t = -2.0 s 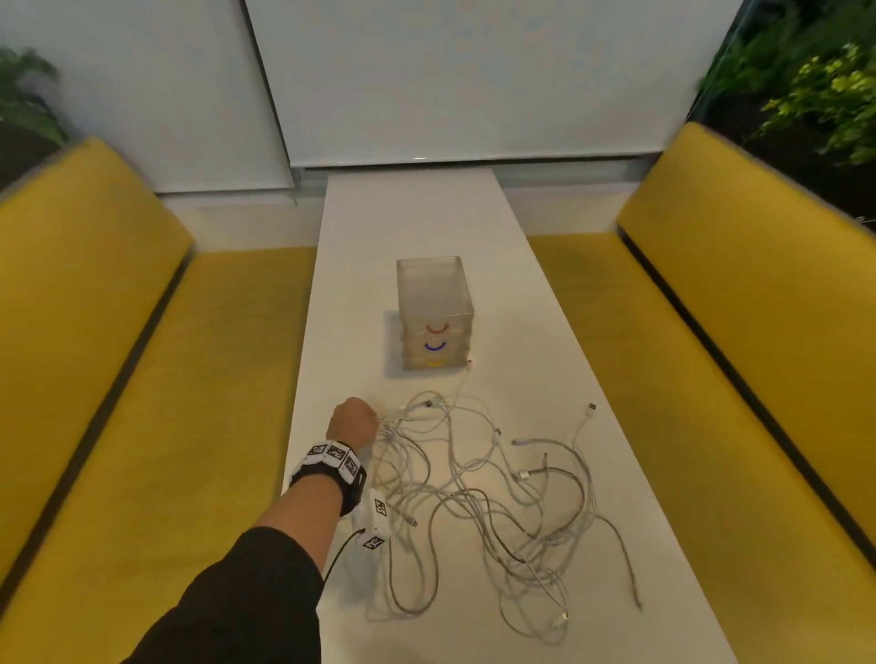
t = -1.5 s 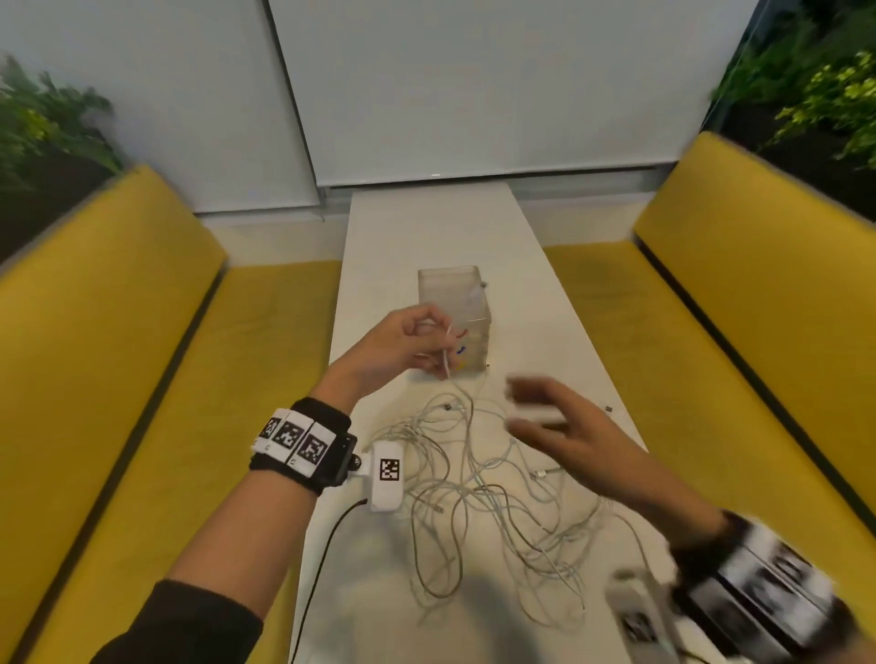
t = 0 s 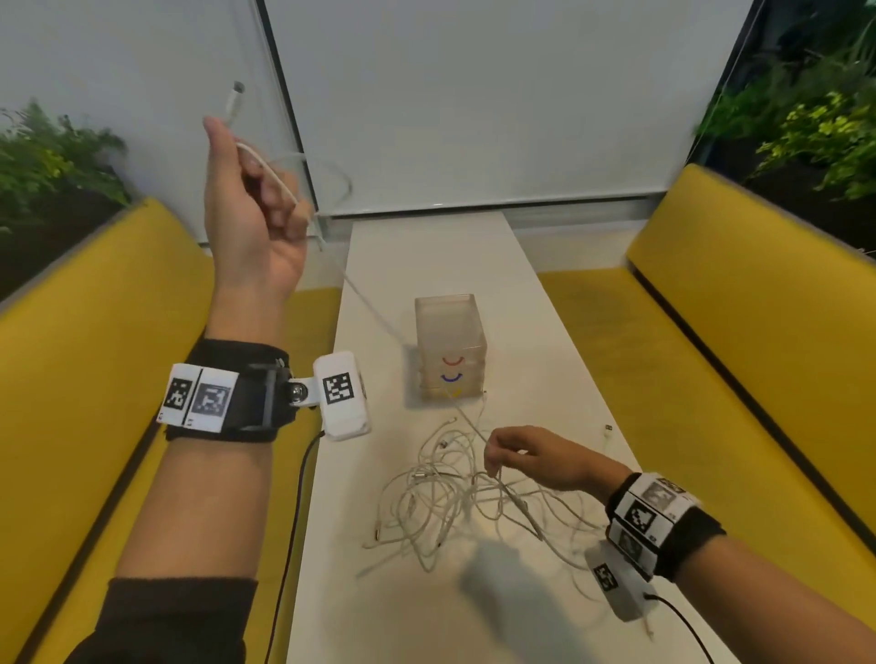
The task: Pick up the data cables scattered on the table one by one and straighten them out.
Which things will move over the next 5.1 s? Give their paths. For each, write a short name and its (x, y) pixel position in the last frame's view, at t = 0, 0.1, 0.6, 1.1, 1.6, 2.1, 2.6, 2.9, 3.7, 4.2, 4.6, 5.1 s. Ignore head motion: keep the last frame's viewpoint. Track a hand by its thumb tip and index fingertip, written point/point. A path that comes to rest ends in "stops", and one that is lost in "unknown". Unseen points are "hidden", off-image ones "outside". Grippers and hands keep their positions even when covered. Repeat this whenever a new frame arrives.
bunch of white data cables: (458, 482) (453, 484) (465, 509) (464, 510) (472, 505) (478, 483) (455, 485) (467, 485) (486, 485) (482, 485) (484, 489) (477, 485)
left hand: (221, 128)/(261, 177) (295, 149)/(315, 189) (413, 319)/(403, 339) (389, 409)/(384, 436) (409, 397)/(424, 416) (472, 316)/(478, 334) (247, 260)/(269, 280) (481, 322)/(471, 337) (468, 297)/(450, 302) (372, 305)/(362, 315) (383, 319)/(389, 330) (418, 306)/(409, 344)
right hand: (488, 450)/(488, 468) (482, 432)/(473, 446) (486, 377)/(493, 415) (554, 448)/(539, 450) (543, 439)/(548, 439) (465, 340)/(454, 325) (513, 371)/(527, 394) (477, 336)/(461, 355) (501, 343)/(493, 369) (565, 411)/(568, 431) (553, 436)/(544, 429) (537, 374)/(544, 379)

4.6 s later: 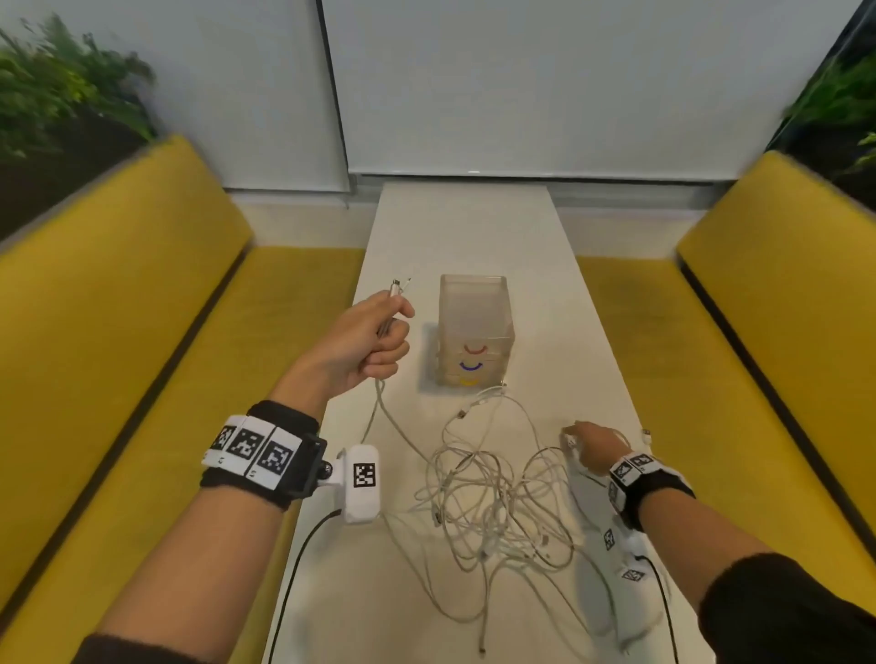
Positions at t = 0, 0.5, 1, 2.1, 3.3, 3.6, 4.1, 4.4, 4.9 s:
bunch of white data cables: (493, 500) (487, 498) (488, 507) (487, 499) (494, 492) (501, 473) (506, 481) (503, 487) (501, 491)
left hand: (403, 302)/(408, 317) (445, 293)/(429, 336) (479, 292)/(487, 319) (530, 348)/(522, 350) (439, 298)/(391, 283) (493, 320)/(468, 342) (528, 347)/(492, 361) (400, 178)/(383, 207) (460, 342)/(457, 373)
right hand: (575, 445)/(564, 435) (568, 379)/(575, 384) (486, 311)/(495, 310) (526, 342)/(523, 356) (573, 390)/(576, 407) (558, 380)/(533, 393) (528, 392)/(541, 415) (555, 401)/(582, 439) (577, 391)/(564, 412)

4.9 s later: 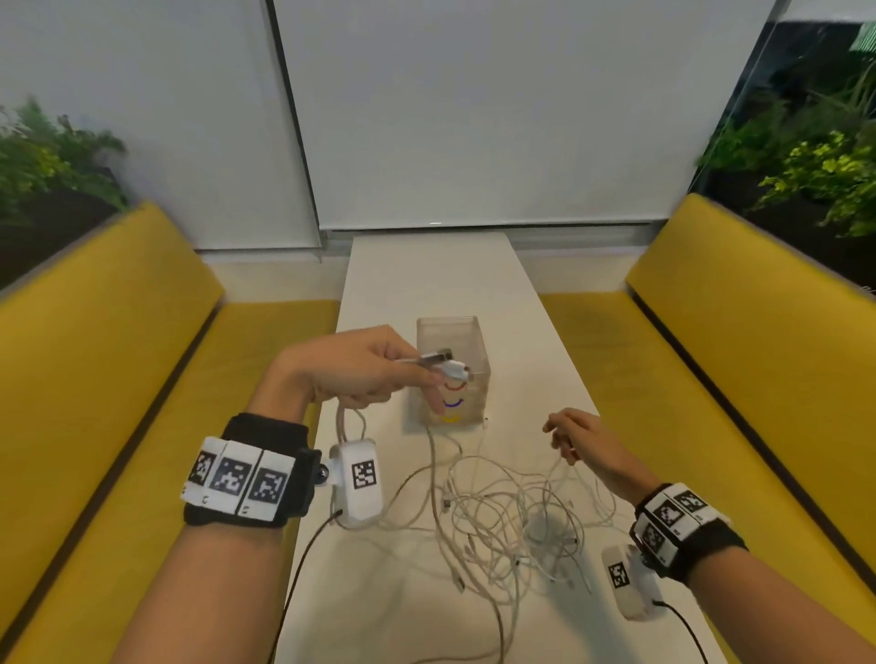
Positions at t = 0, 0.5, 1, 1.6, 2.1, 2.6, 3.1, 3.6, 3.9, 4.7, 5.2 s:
bunch of white data cables: (493, 513) (473, 514) (453, 533) (433, 549) (483, 544) (476, 536) (485, 531) (484, 513) (477, 517) (483, 520) (473, 506)
left hand: (445, 374)/(444, 402) (450, 347)/(444, 368) (399, 375)/(399, 384) (383, 416)/(376, 428) (455, 385)/(448, 403) (387, 322)/(417, 358) (499, 373)/(494, 378) (354, 269)/(374, 299) (348, 257)/(328, 287) (496, 351)/(476, 389) (246, 200)/(270, 247)
right hand: (552, 415)/(543, 435) (430, 418)/(405, 432) (465, 454)/(466, 473) (469, 437)/(471, 447) (464, 399)/(467, 412) (464, 414)/(486, 436) (486, 369)/(486, 394) (482, 403)/(496, 431) (520, 400)/(532, 428) (479, 412)/(480, 422) (528, 418)/(556, 447)

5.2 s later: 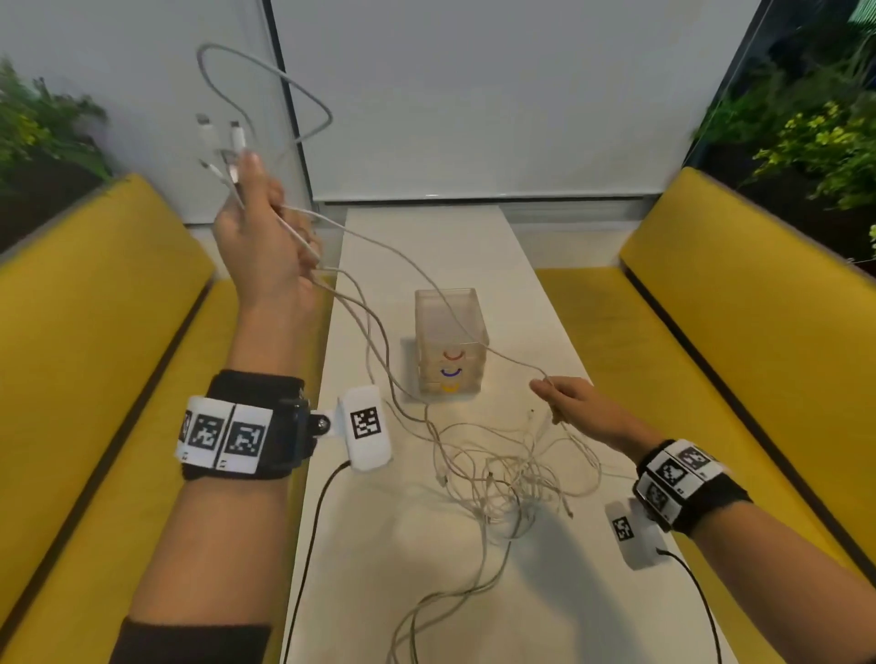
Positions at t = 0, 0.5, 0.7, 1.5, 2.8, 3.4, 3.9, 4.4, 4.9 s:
bunch of white data cables: (479, 459) (470, 473) (444, 487) (450, 488) (473, 481) (475, 477) (463, 472) (473, 481) (472, 490)
left hand: (255, 159)/(281, 207) (381, 309)/(351, 306) (393, 309)/(374, 334) (397, 346)/(399, 356) (380, 262)/(377, 279) (425, 297)/(427, 306) (467, 335)/(464, 318) (434, 309)/(431, 328) (424, 321)/(401, 338)
right hand: (529, 380)/(555, 407) (542, 405)/(519, 417) (462, 427)/(436, 426) (467, 344)/(473, 361) (504, 356)/(510, 390) (489, 348)/(502, 380) (491, 352)/(498, 379) (503, 350)/(517, 385) (538, 466)/(526, 471)

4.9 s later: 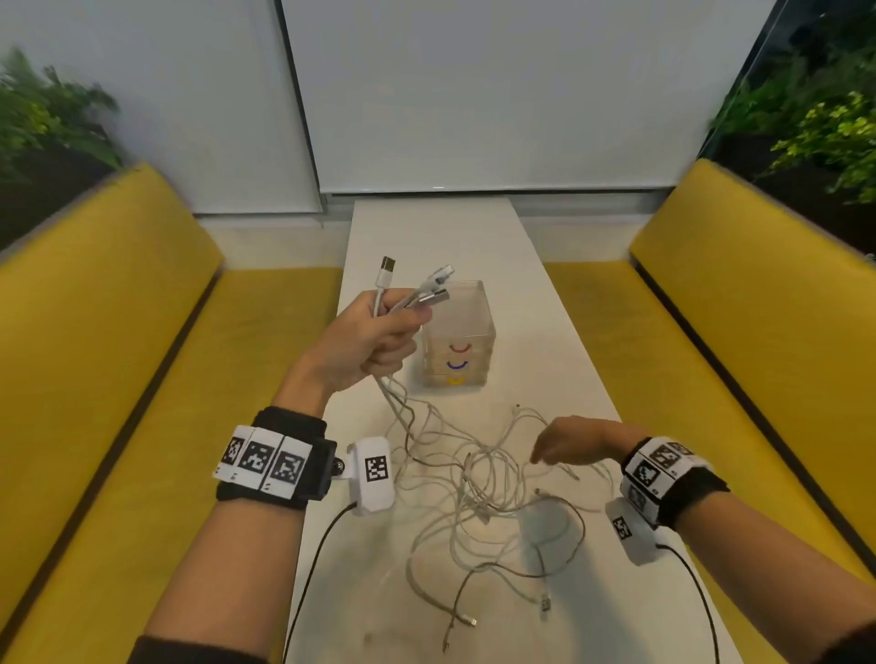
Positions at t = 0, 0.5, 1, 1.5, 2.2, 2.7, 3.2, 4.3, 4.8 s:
bunch of white data cables: (476, 482) (472, 485) (480, 472) (471, 467) (463, 463) (474, 467) (472, 469) (486, 463) (472, 455)
left hand: (430, 312)/(407, 329) (415, 303)/(383, 331) (466, 310)/(450, 311) (455, 288)/(463, 321) (355, 224)/(362, 247) (498, 339)/(493, 336) (482, 330)/(480, 348) (505, 328)/(499, 360) (414, 253)/(418, 266)
right hand: (544, 460)/(531, 464) (546, 491)/(550, 489) (511, 324)/(517, 319) (449, 345)/(472, 327) (506, 392)/(530, 399) (486, 333)/(472, 352) (481, 346)/(481, 366) (504, 348)/(493, 364) (519, 401)/(499, 409)

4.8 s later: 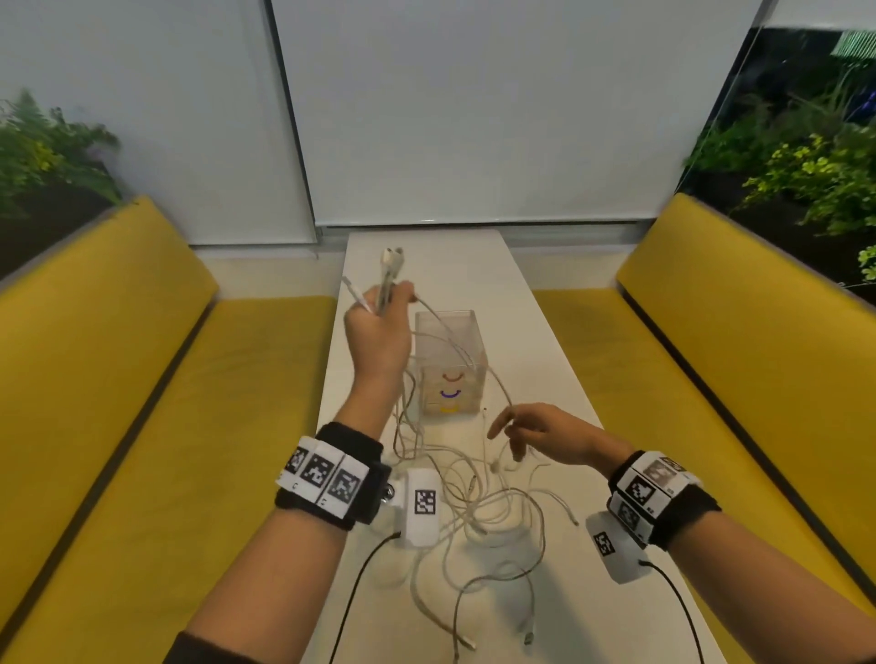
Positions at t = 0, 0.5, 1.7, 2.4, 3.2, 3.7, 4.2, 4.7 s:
bunch of white data cables: (465, 486) (462, 498) (466, 522) (481, 511) (475, 505) (457, 499) (449, 500) (474, 499)
left hand: (407, 288)/(411, 301) (462, 353)/(453, 374) (457, 382)/(458, 388) (483, 373)/(487, 377) (504, 381)/(502, 384) (371, 305)/(356, 318) (350, 315)/(352, 327) (466, 285)/(453, 345)
right hand: (511, 430)/(491, 438) (531, 406)/(508, 411) (528, 399)/(527, 397) (480, 392)/(482, 384) (498, 378)/(496, 403) (535, 375)/(555, 405) (521, 375)/(519, 435) (425, 439)/(413, 378)

